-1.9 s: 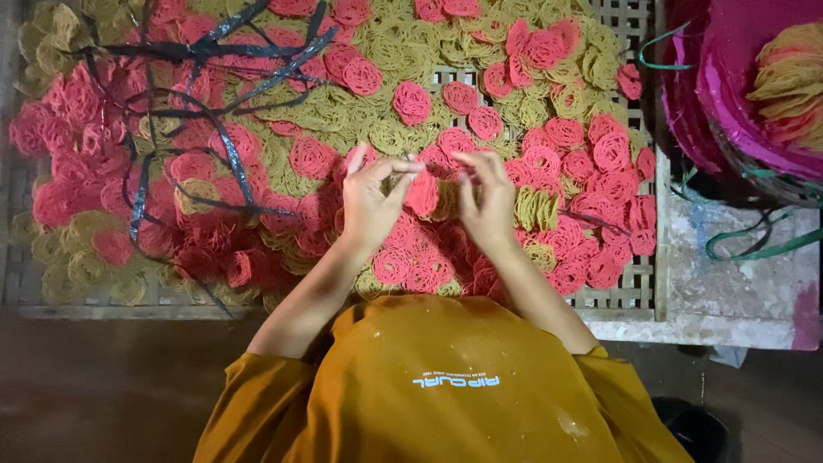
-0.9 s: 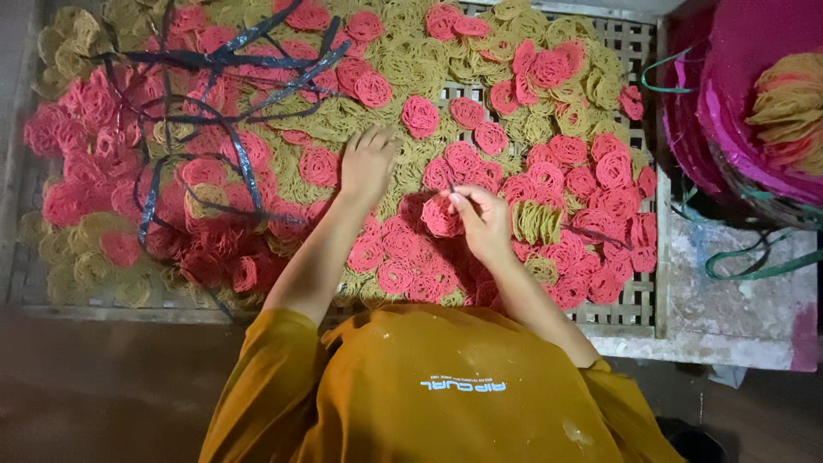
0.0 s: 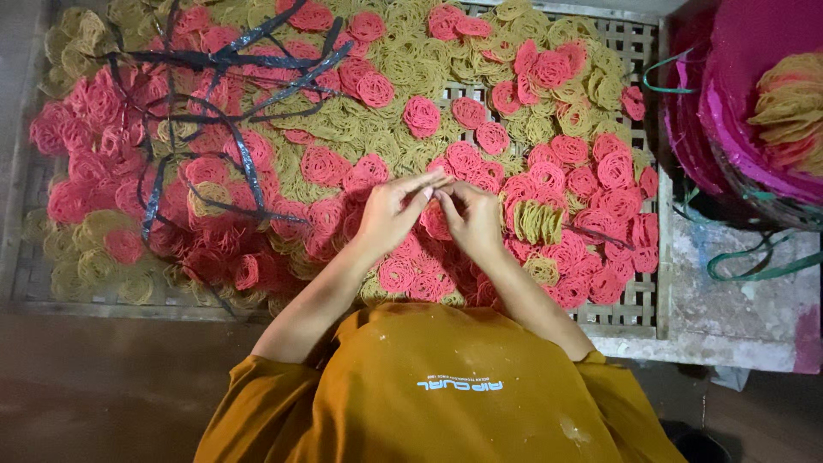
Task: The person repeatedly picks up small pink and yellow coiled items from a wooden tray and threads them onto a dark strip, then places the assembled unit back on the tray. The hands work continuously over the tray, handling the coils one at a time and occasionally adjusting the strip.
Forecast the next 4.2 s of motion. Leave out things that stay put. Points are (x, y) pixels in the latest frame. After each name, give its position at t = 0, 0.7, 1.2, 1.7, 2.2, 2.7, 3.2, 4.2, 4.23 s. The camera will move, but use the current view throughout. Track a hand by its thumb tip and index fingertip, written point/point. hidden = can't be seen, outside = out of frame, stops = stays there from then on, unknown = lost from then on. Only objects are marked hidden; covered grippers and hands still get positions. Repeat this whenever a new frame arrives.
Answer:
yellow coil: (431, 184) (447, 197) (444, 203) (440, 207) hidden hidden hidden hidden hidden
yellow coil: hidden hidden hidden hidden (387, 153) (417, 167) (425, 191) hidden hidden
left hand: (426, 186)/(442, 164) (395, 143)/(377, 120) (384, 163)/(375, 119) (394, 163)/(365, 114) (381, 145)/(388, 128) (407, 170)/(422, 148) (402, 177)/(426, 166) (389, 156)/(402, 143) (388, 156)/(402, 142)
right hand: (442, 194)/(441, 192) (460, 194)/(450, 191) (451, 193)/(446, 187) (444, 192)/(440, 190) (444, 193)/(444, 193) (436, 192)/(442, 191) (464, 181)/(460, 162) (448, 192)/(451, 190) (445, 193)/(449, 191)

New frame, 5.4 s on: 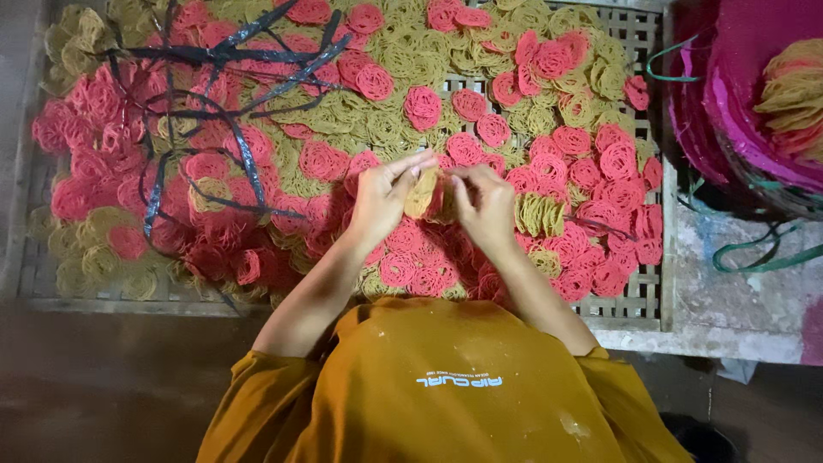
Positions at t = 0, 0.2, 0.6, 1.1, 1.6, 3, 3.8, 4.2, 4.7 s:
yellow coil: (420, 190) (437, 194) (442, 192) hidden hidden hidden hidden hidden hidden
yellow coil: hidden hidden hidden (400, 136) (430, 155) (449, 193) hidden hidden hidden
yellow coil: hidden hidden hidden hidden hidden (410, 157) (426, 167) (428, 184) (441, 186)
left hand: (416, 169)/(433, 154) (427, 169)/(443, 156) (385, 144)/(374, 103) (384, 133)/(391, 120) (413, 165)/(422, 145) (419, 159)/(416, 149) (409, 160)/(427, 148) (421, 166)/(435, 157) (392, 170)/(372, 128)
right hand: (456, 176)/(450, 171) (449, 182)/(441, 168) (457, 185)/(455, 177) (445, 180)/(448, 180) (434, 177)/(444, 180) (472, 182)/(466, 175) (430, 173)/(434, 174) (448, 172)/(442, 162) (468, 171)/(464, 176)

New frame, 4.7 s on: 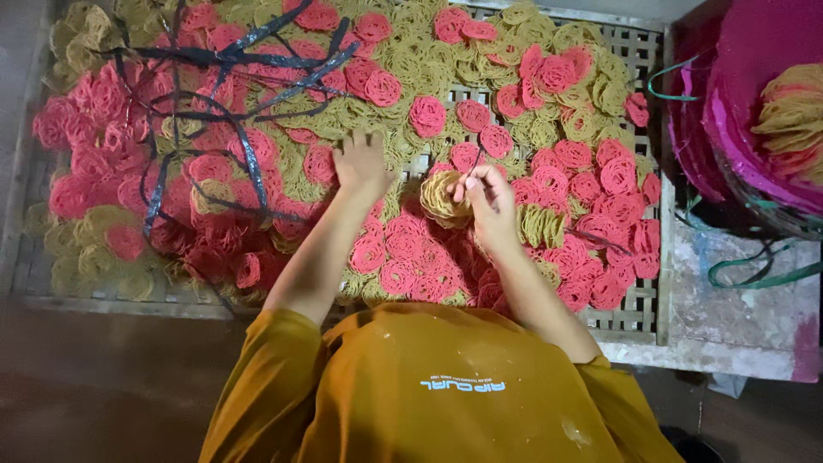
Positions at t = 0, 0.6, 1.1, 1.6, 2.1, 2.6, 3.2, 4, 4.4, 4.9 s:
yellow coil: hidden (394, 147) (411, 164) (431, 197) (445, 202) hidden hidden hidden hidden hidden
yellow coil: hidden hidden hidden hidden hidden (396, 149) (427, 177) (422, 209) (428, 204) hidden
left hand: (394, 176)/(375, 134) (384, 130)/(387, 123) (392, 165)/(404, 147) (422, 176)/(433, 170) (373, 192)/(386, 173) (378, 146)/(386, 136) (405, 178)/(418, 169) (414, 170)/(421, 158) (390, 171)/(390, 164) (391, 163)/(393, 147)
right hand: (470, 180)/(466, 185) (439, 184)/(437, 183) (426, 180)/(431, 180) (456, 176)/(450, 169) (469, 185)/(462, 190) (438, 190)/(441, 190) (435, 186)/(440, 185) (442, 194)/(440, 195) (449, 191)/(451, 192) (434, 187)/(442, 187)

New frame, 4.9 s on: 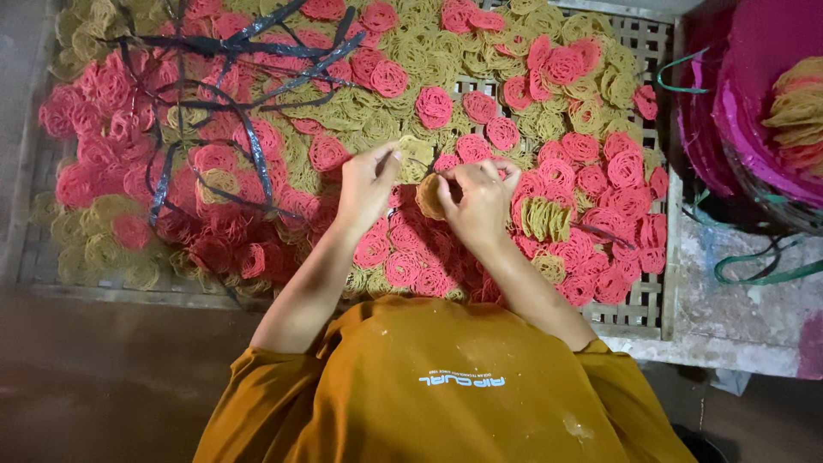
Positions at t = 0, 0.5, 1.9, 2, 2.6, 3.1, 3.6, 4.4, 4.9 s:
yellow coil: (413, 158) (437, 170) hidden hidden hidden hidden hidden hidden hidden
pink coil: hidden hidden (395, 165) (392, 161) (411, 163) (425, 180) (448, 188) hidden hidden
left hand: (396, 155)/(399, 139) (421, 166)/(431, 156) (380, 162)/(385, 141) (385, 163)/(383, 138) (407, 175)/(403, 149) (421, 169)/(423, 158) (394, 198)/(405, 166) (387, 166)/(402, 137) (384, 174)/(406, 160)
right hand: (439, 179)/(448, 180) (445, 178)/(450, 171) (438, 187)/(442, 184) (445, 184)/(449, 182) (434, 183)/(442, 182) (453, 177)/(453, 164) (459, 180)/(453, 182) (430, 180)/(434, 179) (420, 183)/(423, 179)

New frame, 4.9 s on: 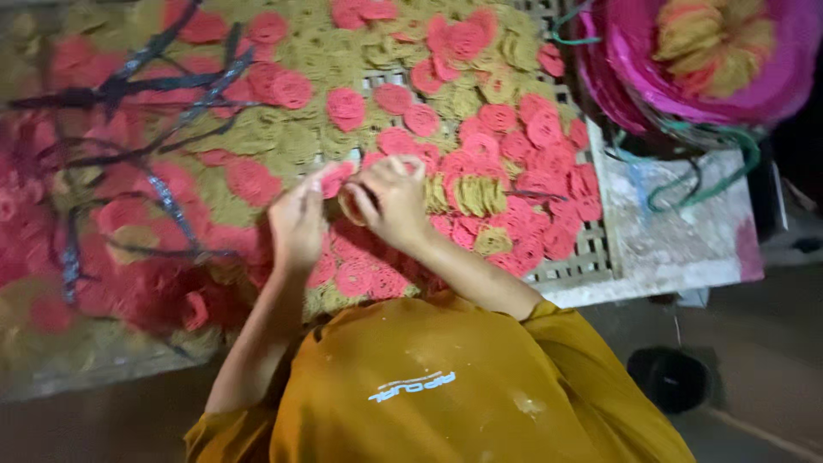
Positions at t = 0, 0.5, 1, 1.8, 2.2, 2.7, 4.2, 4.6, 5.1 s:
dark strip threaded with coils: (450, 194) (422, 194) (464, 150) (458, 192) (458, 200) (464, 193) (471, 194) stops
pink coil: (336, 177) (339, 189) (449, 103) (406, 181) (372, 195) hidden hidden hidden hidden
yellow coil: hidden hidden hidden hidden hidden hidden (315, 170) (338, 180) (307, 183)
left hand: (315, 187)/(334, 167) (321, 182)/(322, 163) (457, 26)/(453, 12) (341, 149)/(334, 147) (341, 181)/(338, 164) (348, 194)/(355, 188) (309, 178)/(305, 156) (331, 192)/(329, 166) (328, 210)/(320, 188)
right hand: (353, 187)/(355, 183) (496, 183)/(495, 166) (500, 180)/(499, 177) (541, 170)/(535, 168) (568, 165)/(565, 161) (377, 207)/(366, 181) (380, 191)/(384, 188) (380, 188)/(384, 187) (385, 192)/(391, 189)

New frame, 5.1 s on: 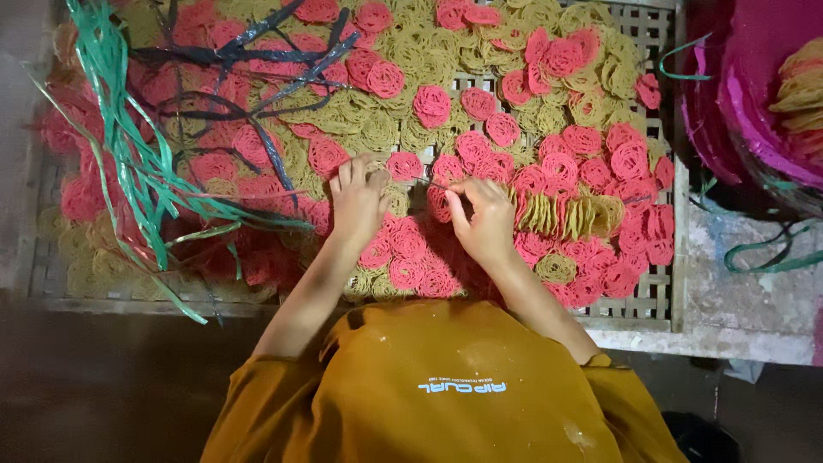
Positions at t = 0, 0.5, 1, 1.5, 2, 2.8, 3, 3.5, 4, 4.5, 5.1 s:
yellow coil: (373, 171) (394, 180) (417, 184) (426, 188) (435, 191) hidden hidden hidden hidden hidden hidden
yellow coil: hidden hidden hidden hidden (399, 173) (426, 184) (422, 186) (438, 189) (438, 191) hidden hidden
yellow coil: hidden hidden hidden hidden hidden hidden hidden hidden (374, 131) (401, 170) (432, 184)
left hand: (387, 200)/(384, 178) (379, 170)/(392, 155) (401, 179)/(422, 163) (431, 177)/(445, 150) (398, 187)/(400, 171) (404, 178)/(421, 173) (389, 179)/(421, 166) (390, 149)/(394, 105) (370, 111)/(373, 102) (382, 163)/(391, 153) (415, 174)/(429, 167)
right hand: (450, 193)/(456, 192) (443, 196)/(448, 196) (437, 194)/(442, 192) (439, 191)/(438, 183) (456, 188)/(454, 191) (430, 192)/(439, 191) (455, 180)/(457, 165) (459, 179)/(449, 177) (455, 184)/(447, 182) (426, 188)/(429, 185) (437, 183)/(441, 181)

